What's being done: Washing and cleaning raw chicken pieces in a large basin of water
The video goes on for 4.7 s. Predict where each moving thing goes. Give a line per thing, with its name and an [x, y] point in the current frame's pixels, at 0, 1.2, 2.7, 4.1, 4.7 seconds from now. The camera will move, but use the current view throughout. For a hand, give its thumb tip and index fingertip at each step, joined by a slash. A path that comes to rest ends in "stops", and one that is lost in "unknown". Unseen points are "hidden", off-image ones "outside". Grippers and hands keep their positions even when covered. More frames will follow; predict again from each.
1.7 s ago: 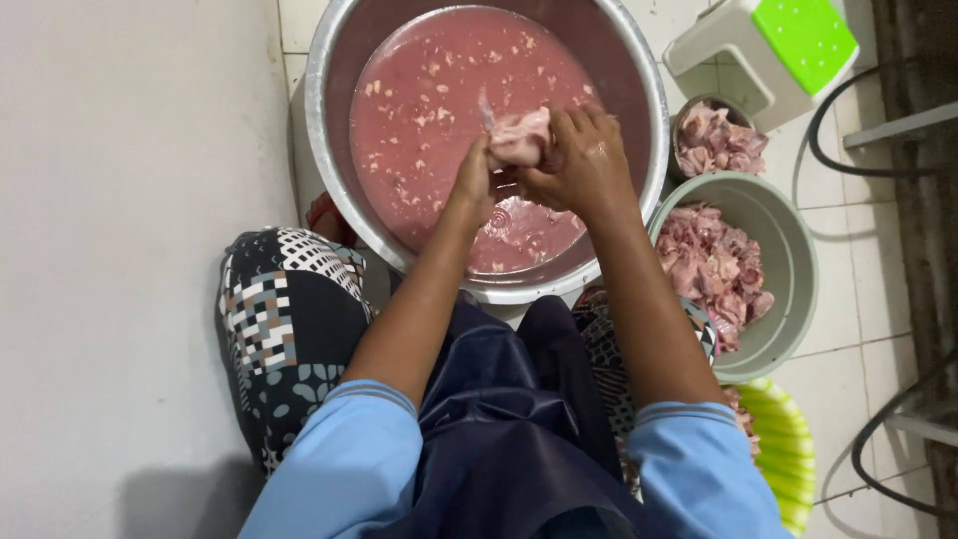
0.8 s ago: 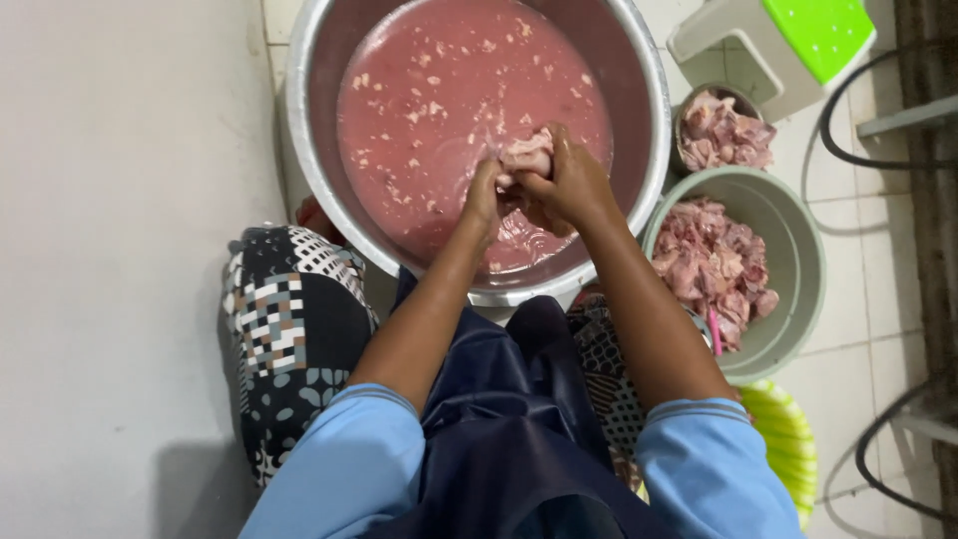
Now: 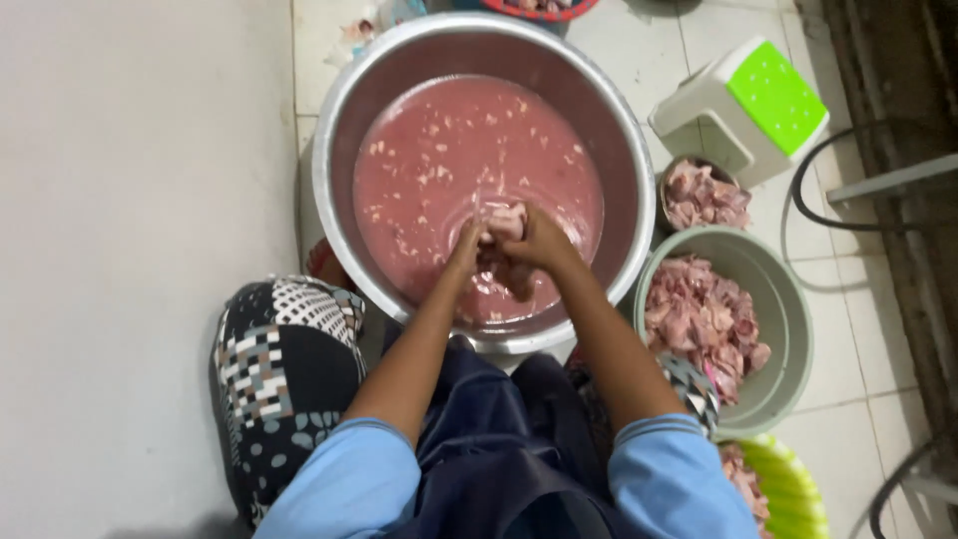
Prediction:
handful of raw chicken pieces: [503, 223] [476, 227] [467, 240] [466, 228] [479, 230]
left hand: [489, 218]/[482, 221] [483, 223]/[464, 218] [467, 248]/[453, 241] [462, 240]/[459, 227] [466, 207]/[468, 226]
right hand: [501, 251]/[509, 212] [472, 238]/[487, 231] [484, 219]/[487, 243] [490, 207]/[491, 211] [477, 241]/[481, 219]

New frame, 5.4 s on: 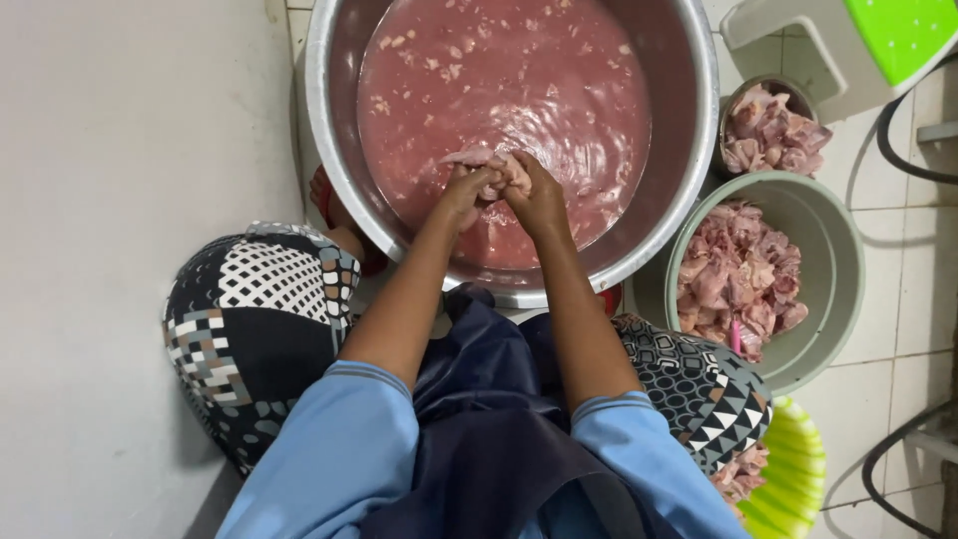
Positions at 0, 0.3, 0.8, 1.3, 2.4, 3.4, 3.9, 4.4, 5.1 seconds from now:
handful of raw chicken pieces: [494, 171] [498, 149] [498, 142] [509, 148] [498, 135] [517, 164] [525, 157] [526, 158] [545, 178]
left hand: [501, 177]/[488, 158] [515, 182]/[490, 122] [506, 145]/[490, 142] [538, 157]/[511, 139] [514, 129]/[482, 132] [516, 135]/[513, 140] [526, 174]/[524, 141] [525, 181]/[526, 146] [541, 196]/[544, 149]
right hand: [503, 188]/[511, 156] [506, 177]/[513, 140] [491, 176]/[513, 139] [527, 133]/[506, 145] [512, 137]/[521, 147] [530, 182]/[533, 150] [525, 186]/[540, 154] [526, 189]/[536, 151] [560, 170]/[571, 132]

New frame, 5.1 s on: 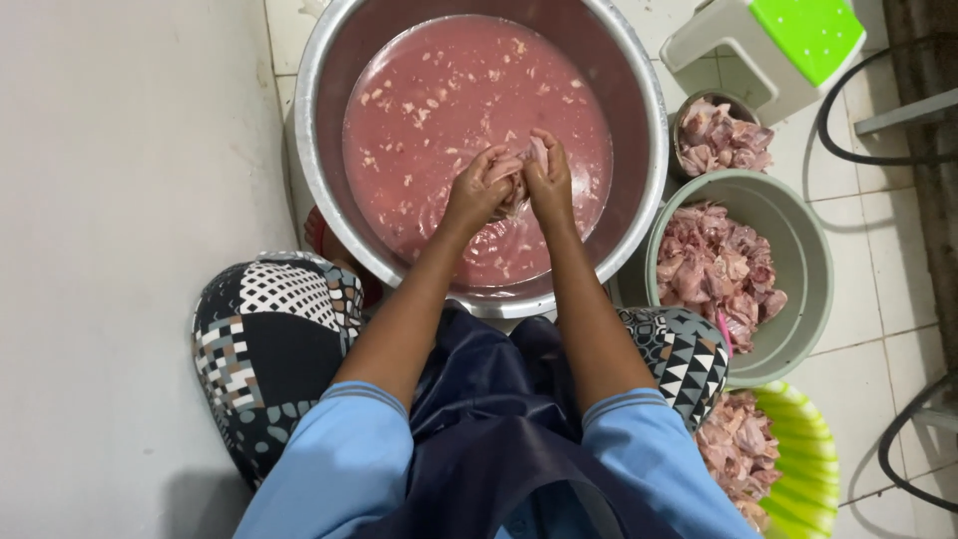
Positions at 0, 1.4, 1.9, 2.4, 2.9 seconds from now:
handful of raw chicken pieces: [513, 171] [473, 163] [451, 186] [408, 187] [458, 239]
left hand: [512, 187]/[509, 147] [485, 160]/[471, 159] [444, 162]/[443, 170] [424, 197]/[388, 207] [452, 223]/[423, 223]
right hand: [525, 162]/[530, 129] [477, 184]/[494, 156] [500, 203]/[518, 196] [526, 232]/[544, 231] [470, 223]/[477, 233]

